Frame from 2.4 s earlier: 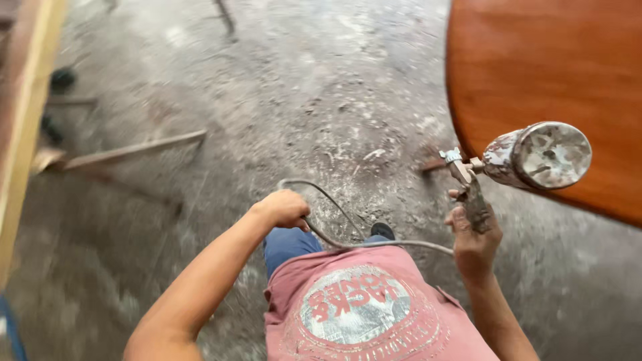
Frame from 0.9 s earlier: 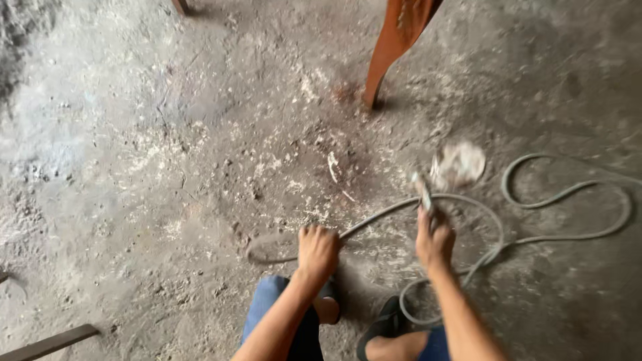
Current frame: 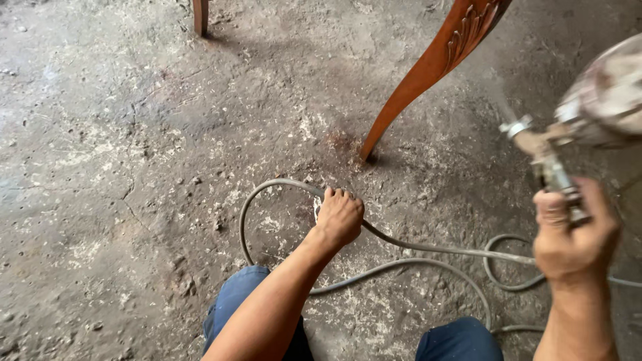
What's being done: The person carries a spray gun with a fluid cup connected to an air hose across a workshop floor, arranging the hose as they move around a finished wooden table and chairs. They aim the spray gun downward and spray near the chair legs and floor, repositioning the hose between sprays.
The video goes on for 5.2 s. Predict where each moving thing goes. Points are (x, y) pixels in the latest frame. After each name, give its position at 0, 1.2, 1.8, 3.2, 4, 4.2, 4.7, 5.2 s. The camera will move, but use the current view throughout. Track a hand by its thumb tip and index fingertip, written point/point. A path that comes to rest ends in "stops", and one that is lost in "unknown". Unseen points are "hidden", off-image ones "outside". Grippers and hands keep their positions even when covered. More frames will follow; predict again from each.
metal spray gun with paint cup: (567, 135) (380, 194) (585, 137) (452, 88) (440, 96) (523, 94) (637, 120) outside
long grey air hose: (391, 241) (351, 262) (370, 229) (364, 226) (374, 228) (375, 228) (381, 239) (372, 261)
left hand: (355, 214)/(350, 213) (341, 218)/(338, 218) (339, 211)/(333, 210) (353, 216)/(346, 209) (361, 218)/(356, 215) (369, 225)/(358, 218) (357, 220)/(355, 222) (343, 221)/(337, 226)
right hand: (548, 196)/(548, 199) (370, 216)/(388, 212) (531, 205)/(512, 174) (413, 163)/(405, 147) (400, 150)/(395, 143) (457, 155)/(455, 123) (608, 146)/(597, 129) outside/(617, 152)

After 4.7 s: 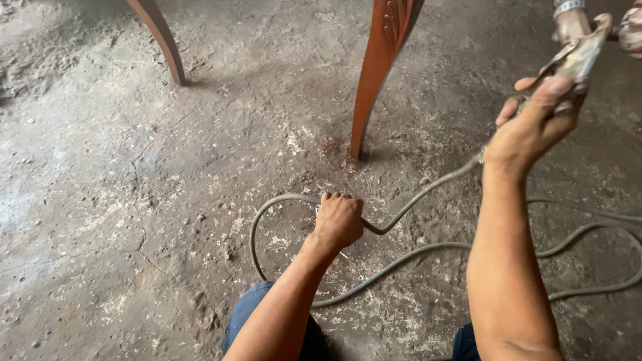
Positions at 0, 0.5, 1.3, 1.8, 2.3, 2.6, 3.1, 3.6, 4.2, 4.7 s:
metal spray gun with paint cup: (587, 45) (618, 64) (580, 15) (553, 58) (547, 49) (609, 113) (343, 211) (198, 171) (141, 134) (180, 66)
long grey air hose: (381, 232) (379, 256) (377, 252) (390, 232) (364, 277) outside (127, 270) outside (49, 164) (87, 130)
left hand: (353, 218)/(352, 221) (340, 223)/(336, 229) (340, 234)/(332, 232) (358, 237)/(351, 226) (326, 272)/(324, 270) (244, 344)/(237, 334) (76, 243)/(73, 242) outside outside (99, 106)/(99, 106)
right hand: (563, 79)/(555, 65) outside/(569, 83) (622, 25)/(538, 57) outside (579, 97)/(502, 115) (599, 172)/(553, 178) (279, 252)/(298, 241) (134, 189)/(137, 197) (98, 148)/(107, 158) (175, 56)/(167, 73)

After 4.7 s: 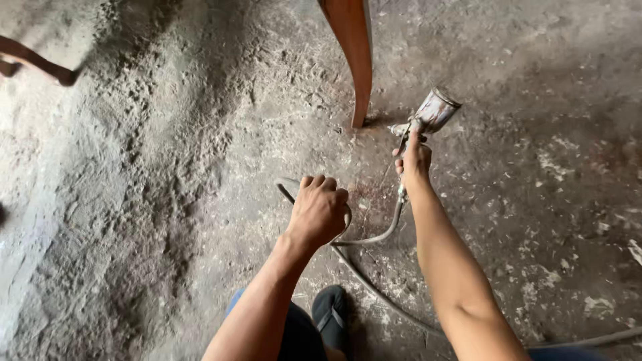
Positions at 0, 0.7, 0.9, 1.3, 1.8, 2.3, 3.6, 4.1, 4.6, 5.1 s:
metal spray gun with paint cup: (423, 120) outside (501, 32) (414, 136) outside (384, 167) outside outside outside outside
long grey air hose: (346, 244) (362, 214) (353, 222) (386, 239) (420, 211) (378, 249) (478, 266) (520, 295) (516, 287) (524, 264)
left hand: (342, 207)/(339, 206) (341, 196)/(334, 199) (336, 198)/(332, 202) (364, 201)/(362, 209) (382, 191)/(377, 202) (354, 205)/(351, 208) (438, 219)/(435, 206) (475, 248)/(470, 238) (473, 243)/(472, 233) (474, 235)/(471, 231)
right hand: (415, 110)/(397, 133) (612, 37)/(502, 60) (535, 57)/(465, 83) (418, 175)/(433, 172) (482, 132)/(517, 81) (393, 200)/(413, 188) outside outside outside outside

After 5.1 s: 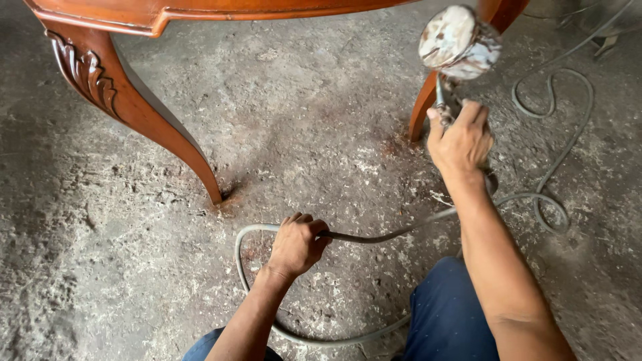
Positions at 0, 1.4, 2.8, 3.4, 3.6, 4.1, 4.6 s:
metal spray gun with paint cup: (453, 68) (609, 97) (457, 107) (439, 100) (251, 94) (141, 71) (157, 133)
long grey air hose: (366, 240) (351, 239) (332, 238) (319, 234) (305, 235) (310, 233) (324, 233)
left hand: (328, 239)/(325, 237) (307, 235)/(304, 228) (298, 218)/(292, 216) (288, 219)/(282, 217) (277, 222)/(275, 221) (281, 212)/(273, 210) (297, 208)/(290, 207)
right hand: (433, 110)/(464, 105) (586, 126)/(565, 123) (467, 184)/(431, 152) (418, 157)/(431, 124) (249, 187)/(254, 153) (171, 176)/(215, 150) (164, 237)/(211, 192)

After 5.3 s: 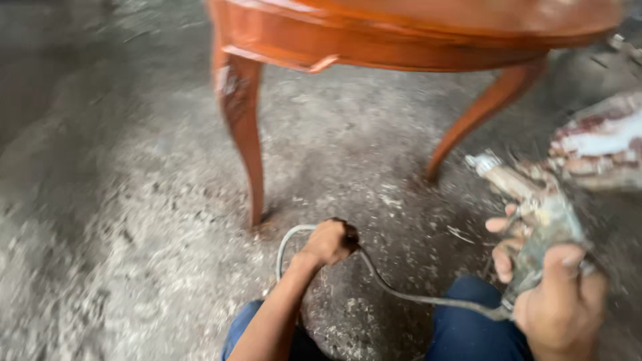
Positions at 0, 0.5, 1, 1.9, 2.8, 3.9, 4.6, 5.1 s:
metal spray gun with paint cup: (550, 191) outside outside (620, 147) outside hidden hidden hidden
long grey air hose: (386, 287) (435, 279) (446, 281) (411, 283) (384, 276) hidden outside outside
left hand: (357, 246)/(354, 242) (392, 262)/(390, 254) (412, 281)/(409, 268) (378, 284)/(372, 278) (324, 269)/(314, 264) unknown
right hand: (569, 242)/(539, 202) outside outside/(633, 146) (604, 197)/(568, 178) outside unknown

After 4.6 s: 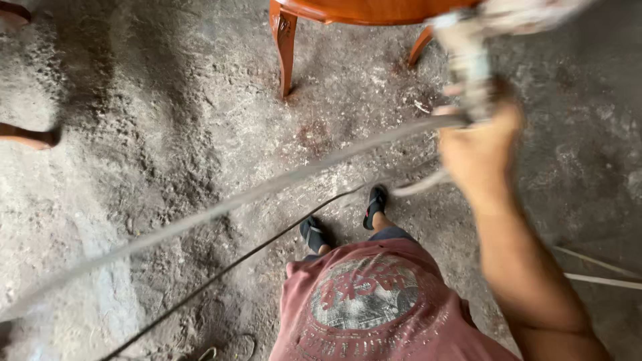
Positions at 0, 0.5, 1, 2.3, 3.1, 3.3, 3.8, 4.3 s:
metal spray gun with paint cup: (473, 40) (390, 87) (420, 78) (259, 49) (181, 81) (191, 77) (248, 92) (248, 117)
long grey air hose: (221, 208) (189, 125) (192, 116) (134, 79) (159, 33) (139, 39) (206, 93) (218, 95)
left hand: (96, 296)/(96, 288) (114, 243)/(111, 246) (192, 168)/(185, 159) (102, 48)/(105, 50) (79, 69)/(84, 69) (113, 40)/(111, 40) (207, 77)/(208, 76) (217, 72)/(220, 75)
right hand: (455, 109)/(461, 84) (381, 125)/(380, 114) (400, 101)/(401, 85) (222, 60)/(226, 72) (141, 74)/(157, 80) (155, 66)/(172, 77) (233, 94)/(245, 102) (226, 119)/(238, 126)

